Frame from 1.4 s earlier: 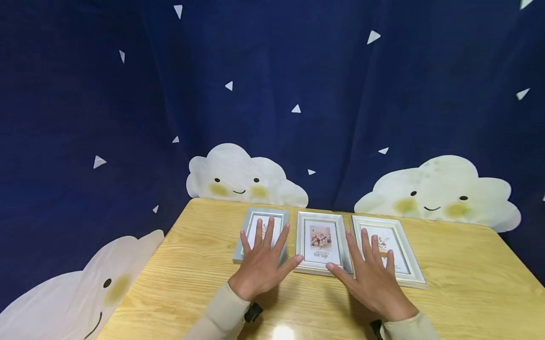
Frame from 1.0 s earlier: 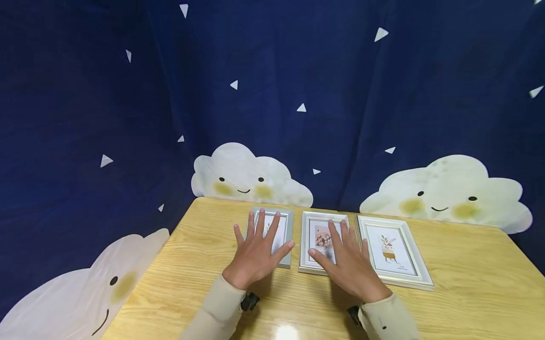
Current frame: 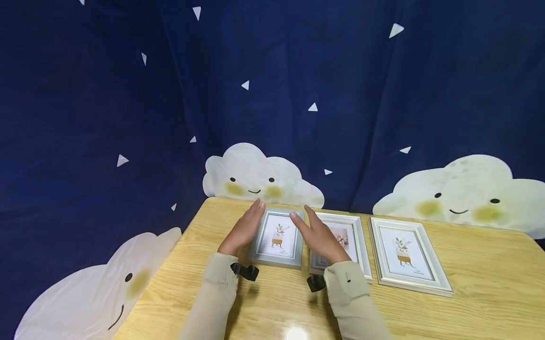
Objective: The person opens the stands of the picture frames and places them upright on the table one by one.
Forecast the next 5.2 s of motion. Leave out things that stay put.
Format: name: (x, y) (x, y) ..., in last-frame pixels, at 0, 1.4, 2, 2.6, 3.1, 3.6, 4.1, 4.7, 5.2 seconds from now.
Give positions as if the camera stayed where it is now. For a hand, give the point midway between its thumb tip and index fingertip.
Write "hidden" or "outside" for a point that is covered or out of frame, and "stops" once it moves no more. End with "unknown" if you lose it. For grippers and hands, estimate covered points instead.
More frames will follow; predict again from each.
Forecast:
left hand: (264, 201) (266, 210) (263, 210) (260, 204) (256, 199) (252, 197) (251, 195) (256, 203) (256, 205)
right hand: (301, 210) (302, 211) (304, 211) (308, 208) (309, 207) (312, 206) stops

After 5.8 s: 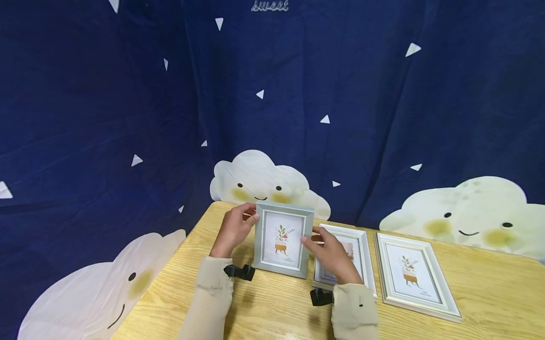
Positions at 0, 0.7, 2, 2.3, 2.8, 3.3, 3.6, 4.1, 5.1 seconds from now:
gray-blue picture frame: (283, 239) (283, 239) (284, 230) (285, 226) (289, 221) (292, 218) (296, 221) (301, 225) (301, 225)
left hand: (262, 212) (262, 214) (262, 229) (261, 224) (264, 225) (269, 225) (274, 232) (282, 239) (271, 254)
right hand: (307, 232) (303, 243) (306, 233) (308, 227) (314, 218) (317, 209) (318, 208) (317, 215) (319, 216)

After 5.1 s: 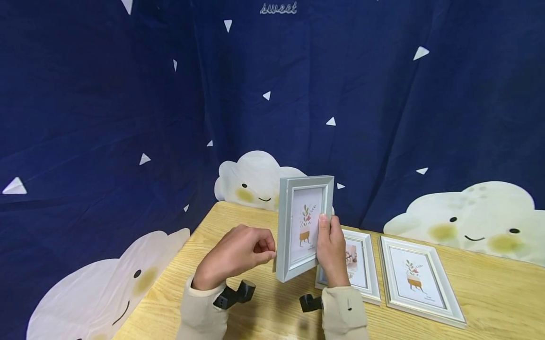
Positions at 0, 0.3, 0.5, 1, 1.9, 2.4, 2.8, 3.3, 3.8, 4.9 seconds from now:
gray-blue picture frame: (306, 226) (306, 225) (306, 226) (307, 227) (305, 227) (304, 228) (303, 228) (302, 228) (299, 229) (287, 232)
left hand: (275, 254) (276, 254) (276, 254) (276, 253) (267, 244) (263, 238) (263, 237) (267, 230) (272, 209) (261, 217)
right hand: (324, 218) (324, 218) (325, 218) (326, 220) (323, 219) (322, 219) (321, 219) (320, 220) (318, 219) (309, 221)

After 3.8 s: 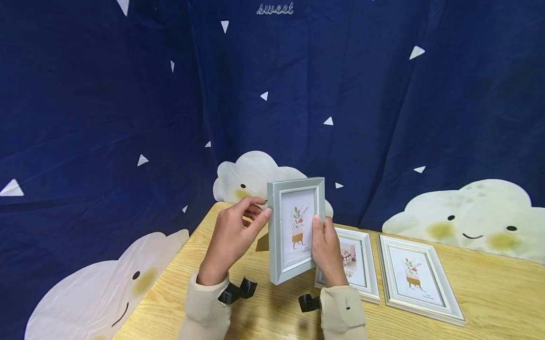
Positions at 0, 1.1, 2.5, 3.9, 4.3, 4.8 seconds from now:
gray-blue picture frame: (297, 229) (285, 232) (277, 248) stops
left hand: (270, 208) (260, 217) (251, 232) stops
right hand: (316, 219) (308, 221) (297, 237) stops

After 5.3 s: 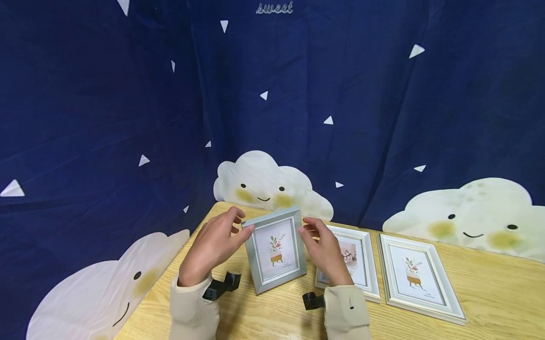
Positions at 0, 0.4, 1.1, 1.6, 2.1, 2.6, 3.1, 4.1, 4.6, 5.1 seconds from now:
left hand: (252, 225) (255, 225) (259, 224) (261, 218) (265, 216) (270, 216) (270, 217) (270, 209) (300, 208) (341, 224)

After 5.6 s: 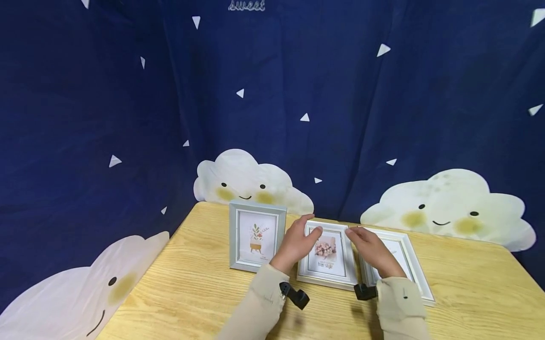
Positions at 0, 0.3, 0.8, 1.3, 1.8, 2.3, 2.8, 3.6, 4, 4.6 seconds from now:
white picture frame with pink flower photo: (326, 254) (326, 253) (326, 253) (327, 253) (327, 253) (327, 253) (329, 251) (332, 245) stops
left hand: (319, 220) (320, 223) (315, 227) (312, 230) (313, 233) (313, 231) (314, 228) (313, 219) stops
right hand: (349, 230) (348, 234) (348, 235) (349, 233) (348, 231) (349, 230) (352, 229) (363, 224) stops

